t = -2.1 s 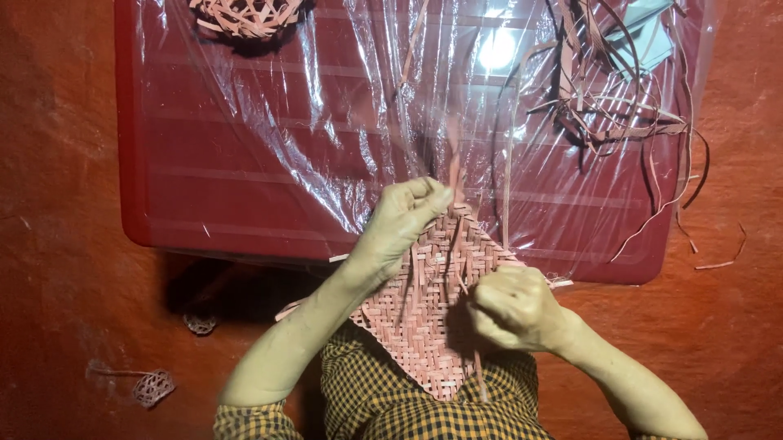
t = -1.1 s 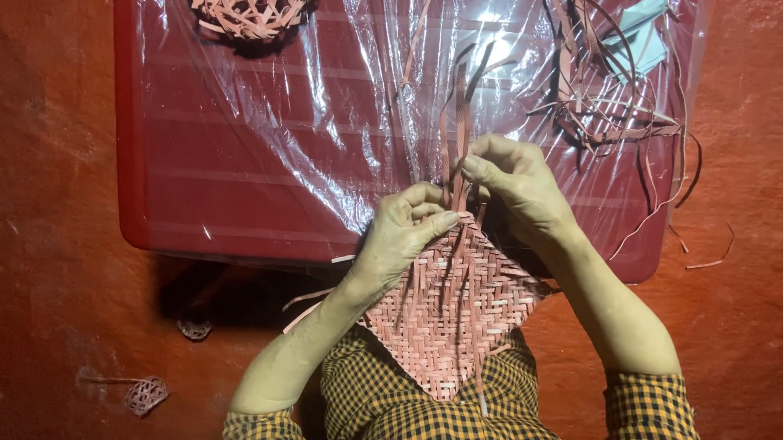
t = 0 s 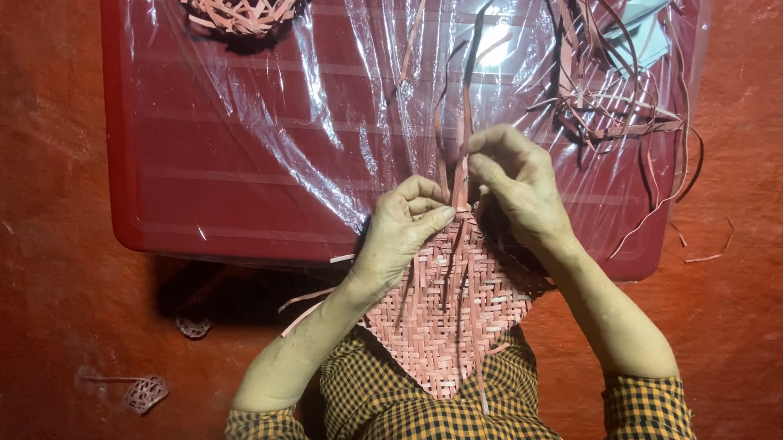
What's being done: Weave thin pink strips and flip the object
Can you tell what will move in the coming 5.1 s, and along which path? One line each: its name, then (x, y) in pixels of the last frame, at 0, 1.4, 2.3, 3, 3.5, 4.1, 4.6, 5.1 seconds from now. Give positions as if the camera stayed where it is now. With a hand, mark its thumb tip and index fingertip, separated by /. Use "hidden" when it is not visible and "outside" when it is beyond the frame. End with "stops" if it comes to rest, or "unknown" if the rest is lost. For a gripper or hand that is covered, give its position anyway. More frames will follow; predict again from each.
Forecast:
left hand: (456, 212)/(448, 197) (456, 219)/(458, 216) (457, 216)/(461, 215) (455, 216)/(462, 212) (448, 212)/(463, 208) (452, 198)/(458, 170) (442, 237)/(456, 230) (428, 222)/(433, 208)
right hand: (465, 152)/(468, 138) (492, 213)/(494, 215) (500, 191)/(493, 207) (462, 222)/(456, 217) (512, 212)/(494, 204) (469, 209)/(472, 198) (468, 209)/(477, 213) (471, 217)/(468, 214)

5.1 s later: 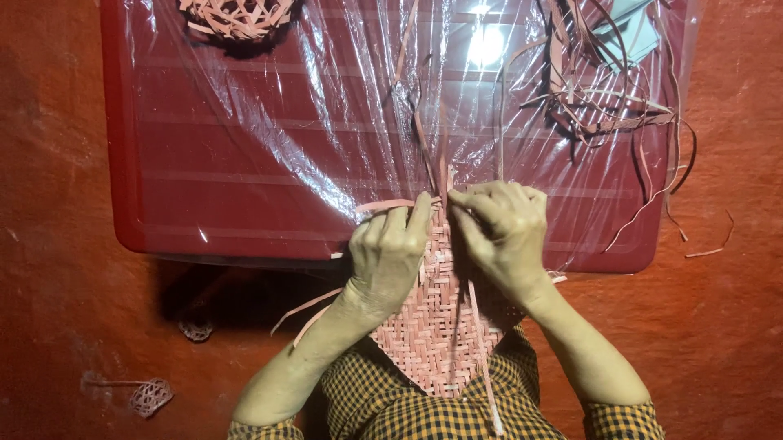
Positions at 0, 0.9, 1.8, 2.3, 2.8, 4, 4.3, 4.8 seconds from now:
pink woven square mat with loose strip ends: (445, 298) (440, 305) (434, 303) (439, 308) (448, 312) (441, 279) (440, 284) (437, 289)
left hand: (420, 214)/(424, 201) (435, 236)/(438, 236) (426, 201)/(419, 199) (466, 234)/(450, 211) (453, 237)/(457, 211) (426, 199)/(426, 193) (438, 199)/(429, 193) (442, 192)/(427, 201)
right hand: (462, 208)/(458, 206) (455, 219)/(474, 241) (474, 217)/(470, 230) (468, 223)/(459, 226) (480, 238)/(478, 237) (451, 225)/(453, 214) (439, 214)/(458, 212) (446, 213)/(466, 213)

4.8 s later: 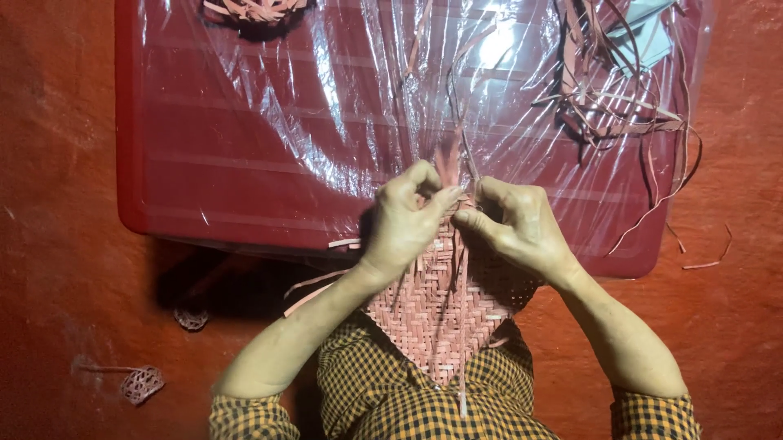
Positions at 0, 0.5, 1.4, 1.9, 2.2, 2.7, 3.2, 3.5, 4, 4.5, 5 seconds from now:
left hand: (456, 193)/(441, 200) (469, 211)/(453, 218) (431, 227)/(435, 219) (432, 227)/(435, 225) (431, 226)/(435, 224) (436, 233)/(440, 226) (450, 233)/(450, 221) (455, 235)/(462, 222) (450, 233)/(459, 219) (450, 242)/(468, 220) (438, 239)/(447, 225)
right hand: (458, 214)/(478, 215) (472, 247)/(487, 259) (454, 231)/(475, 228) (437, 233)/(463, 232) (443, 244)/(464, 228) (448, 236)/(482, 243) (454, 203)/(463, 217) (469, 203)/(474, 214) (464, 201)/(472, 205) (483, 256)/(483, 265) (482, 236)/(485, 238)

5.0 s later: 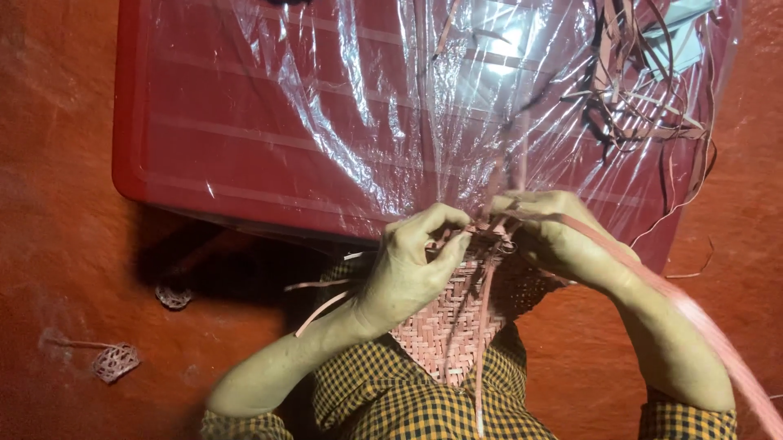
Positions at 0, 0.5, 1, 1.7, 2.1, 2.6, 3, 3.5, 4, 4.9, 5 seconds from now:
left hand: (459, 237)/(471, 223) (458, 241)/(465, 238) (462, 241)/(466, 241) (465, 242)/(472, 243) (469, 244)/(471, 246) (465, 237)/(463, 247) (463, 238)/(468, 240) stops
right hand: (503, 237)/(506, 239) (490, 193)/(496, 176) (482, 222)/(478, 204) (495, 222)/(482, 218) (486, 228)/(475, 219) (492, 217)/(491, 209) (491, 215)/(505, 214) (497, 218)/(517, 214) (509, 202)/(500, 215) (472, 208)/(480, 225) (481, 195)/(475, 197)

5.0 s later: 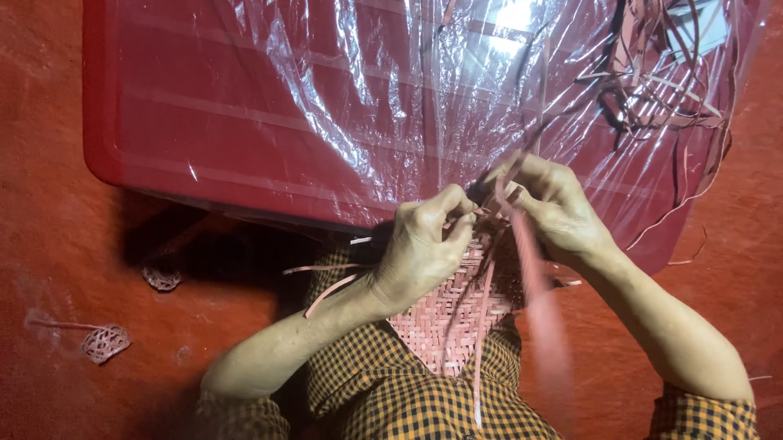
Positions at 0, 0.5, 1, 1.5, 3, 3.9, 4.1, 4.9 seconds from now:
pink woven square mat with loose strip ends: (460, 293) (459, 292) (456, 293) (458, 295) (458, 306) (467, 298) (479, 306) (442, 287)
left hand: (466, 224)/(472, 224) (465, 226)/(473, 223) (468, 221)/(472, 216) (467, 235)/(475, 223) (468, 224)/(481, 218) (468, 229)/(483, 217) (460, 219)/(460, 192) (427, 200)/(441, 185)
right hand: (488, 181)/(481, 183) (485, 191)/(482, 192) (483, 202)/(486, 203) (473, 206)/(476, 207) (493, 208)/(484, 208) (507, 194)/(478, 197) (486, 230)/(472, 202) (537, 203)/(517, 164)

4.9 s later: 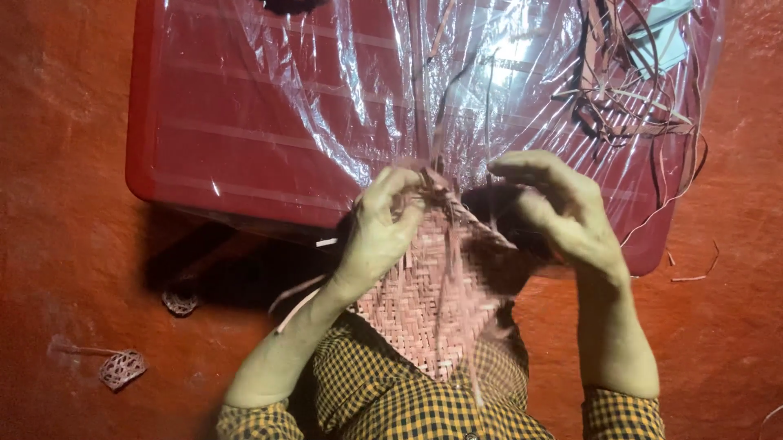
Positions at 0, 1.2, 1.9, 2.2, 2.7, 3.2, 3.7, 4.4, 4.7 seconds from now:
pink woven square mat with loose strip ends: (438, 284) (447, 309) (451, 308) (463, 312) (479, 309) (544, 164) (491, 141) (458, 131) (441, 115)
left hand: (422, 205)/(434, 190) (445, 249)/(458, 219) (460, 248)/(454, 231) (472, 253)/(463, 237) (472, 312)/(546, 240) (420, 210)/(435, 201) (479, 227)/(437, 235) (470, 245)/(456, 246) (450, 237)/(447, 244)
right hand: (513, 197)/(496, 165) (472, 217)/(463, 192) (474, 222)/(475, 209) (482, 218)/(470, 205) (554, 258)/(557, 232) (568, 296)/(592, 256) (540, 277)/(532, 268) (509, 256)/(523, 254) (498, 244)/(513, 254)

